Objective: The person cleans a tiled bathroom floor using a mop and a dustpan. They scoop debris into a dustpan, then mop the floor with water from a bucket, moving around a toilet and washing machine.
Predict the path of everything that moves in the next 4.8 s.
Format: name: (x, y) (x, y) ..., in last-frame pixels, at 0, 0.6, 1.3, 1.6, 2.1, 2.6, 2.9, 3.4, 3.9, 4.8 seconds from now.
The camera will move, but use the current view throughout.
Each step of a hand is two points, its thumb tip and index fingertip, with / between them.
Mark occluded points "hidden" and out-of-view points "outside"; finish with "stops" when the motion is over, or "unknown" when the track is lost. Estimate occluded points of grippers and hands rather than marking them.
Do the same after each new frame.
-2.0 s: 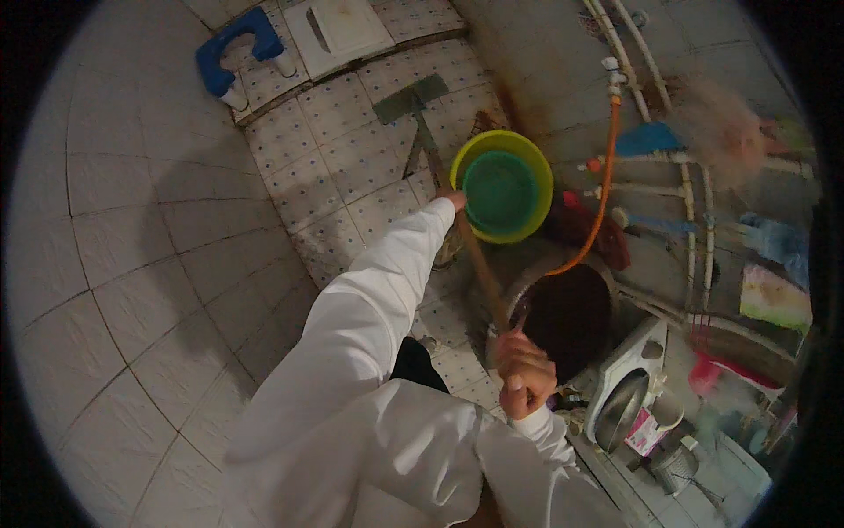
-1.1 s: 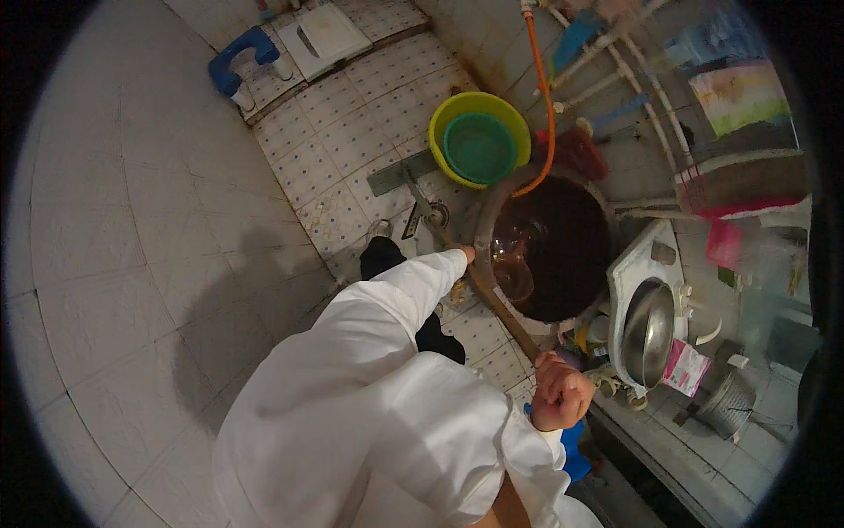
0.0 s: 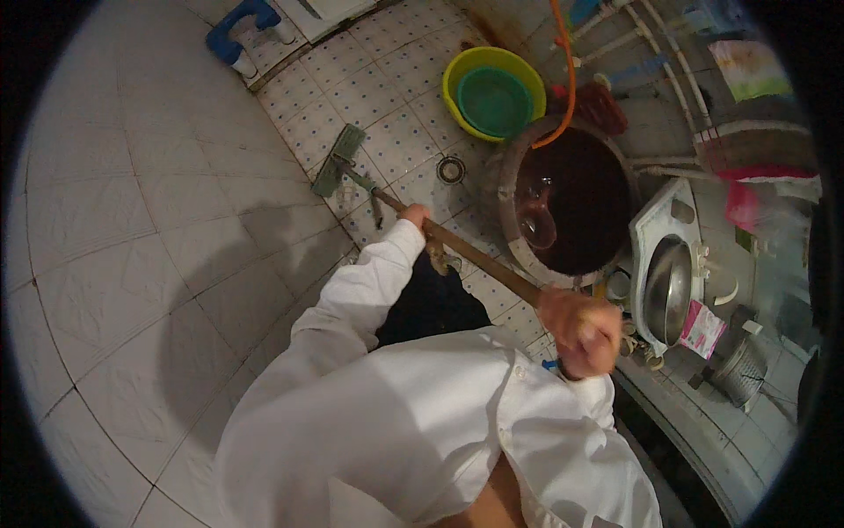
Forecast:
green flat mop with wooden handle: (414, 219) (480, 226) (568, 360) (573, 394) (567, 375) (552, 338) (549, 324) (544, 310) (432, 237) (379, 79)
short-handled squeegee: (400, 224) (474, 219) (547, 332) (550, 343) (553, 357) (528, 311) (528, 299) (512, 279) (453, 249) (392, 98)
left hand: (428, 208)/(421, 211) (490, 233)/(485, 238) (571, 327)/(569, 327) (577, 371)/(571, 374) (575, 361)/(571, 362) (556, 318)/(555, 321) (557, 306)/(555, 309) (553, 283)/(551, 284) (456, 233)/(464, 238) (412, 72)/(409, 74)
right hand: (585, 336)/(576, 342) (627, 376)/(625, 378) (655, 466)/(650, 456) (650, 484)/(646, 471) (621, 478)/(625, 459) (624, 448)/(623, 432) (628, 437)/(623, 423) (623, 423)/(622, 404) (561, 280)/(548, 279) (402, 84)/(387, 89)

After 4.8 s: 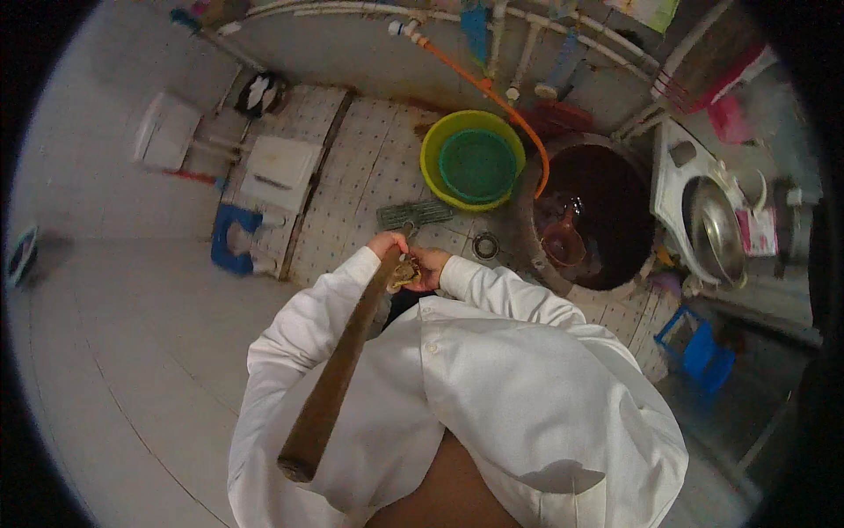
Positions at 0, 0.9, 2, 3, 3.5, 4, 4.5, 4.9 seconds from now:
green flat mop with wooden handle: (386, 267) (278, 178) (298, 166) (323, 166) (321, 168) (324, 166) (311, 166) (318, 166)
short-handled squeegee: (406, 271) (496, 306) (462, 246) (504, 199) (496, 216) (476, 224) (458, 246) (513, 315)
left hand: (405, 242)/(404, 244) (303, 173)/(300, 177) (280, 168)/(285, 171) (283, 163)/(291, 169) (285, 168)/(291, 172) (292, 166)/(298, 168) (286, 166)/(294, 167) (290, 168)/(290, 167)
right hand: (404, 250)/(396, 260) (479, 335)/(487, 336) (447, 282)/(453, 281) (494, 211)/(504, 206) (472, 250)/(487, 239) (440, 258)/(458, 253) (418, 274)/(438, 271) (491, 326)/(494, 328)

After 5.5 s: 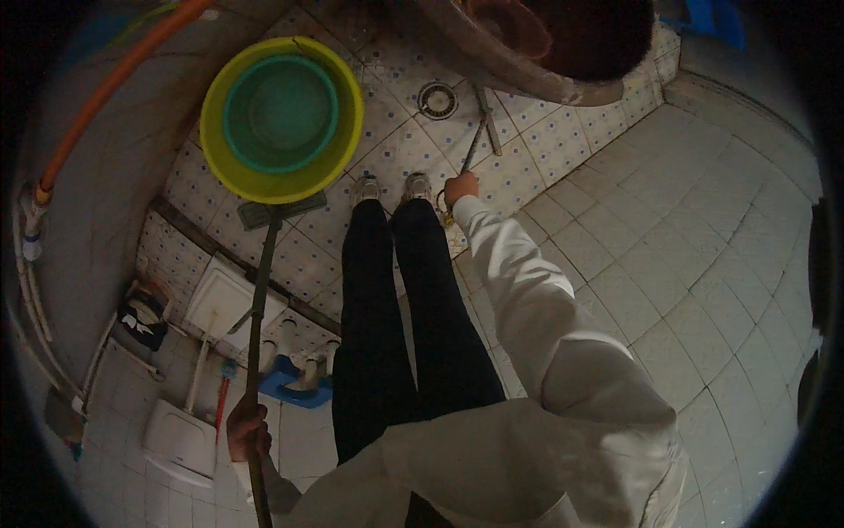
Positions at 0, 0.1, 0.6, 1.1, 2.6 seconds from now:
short-handled squeegee: (473, 145) (466, 146) (462, 137) (472, 151) (476, 213)
right hand: (447, 185)/(457, 182) (441, 185)/(450, 188) (465, 175)/(471, 164) (499, 205)/(499, 178) (504, 282)/(502, 255)

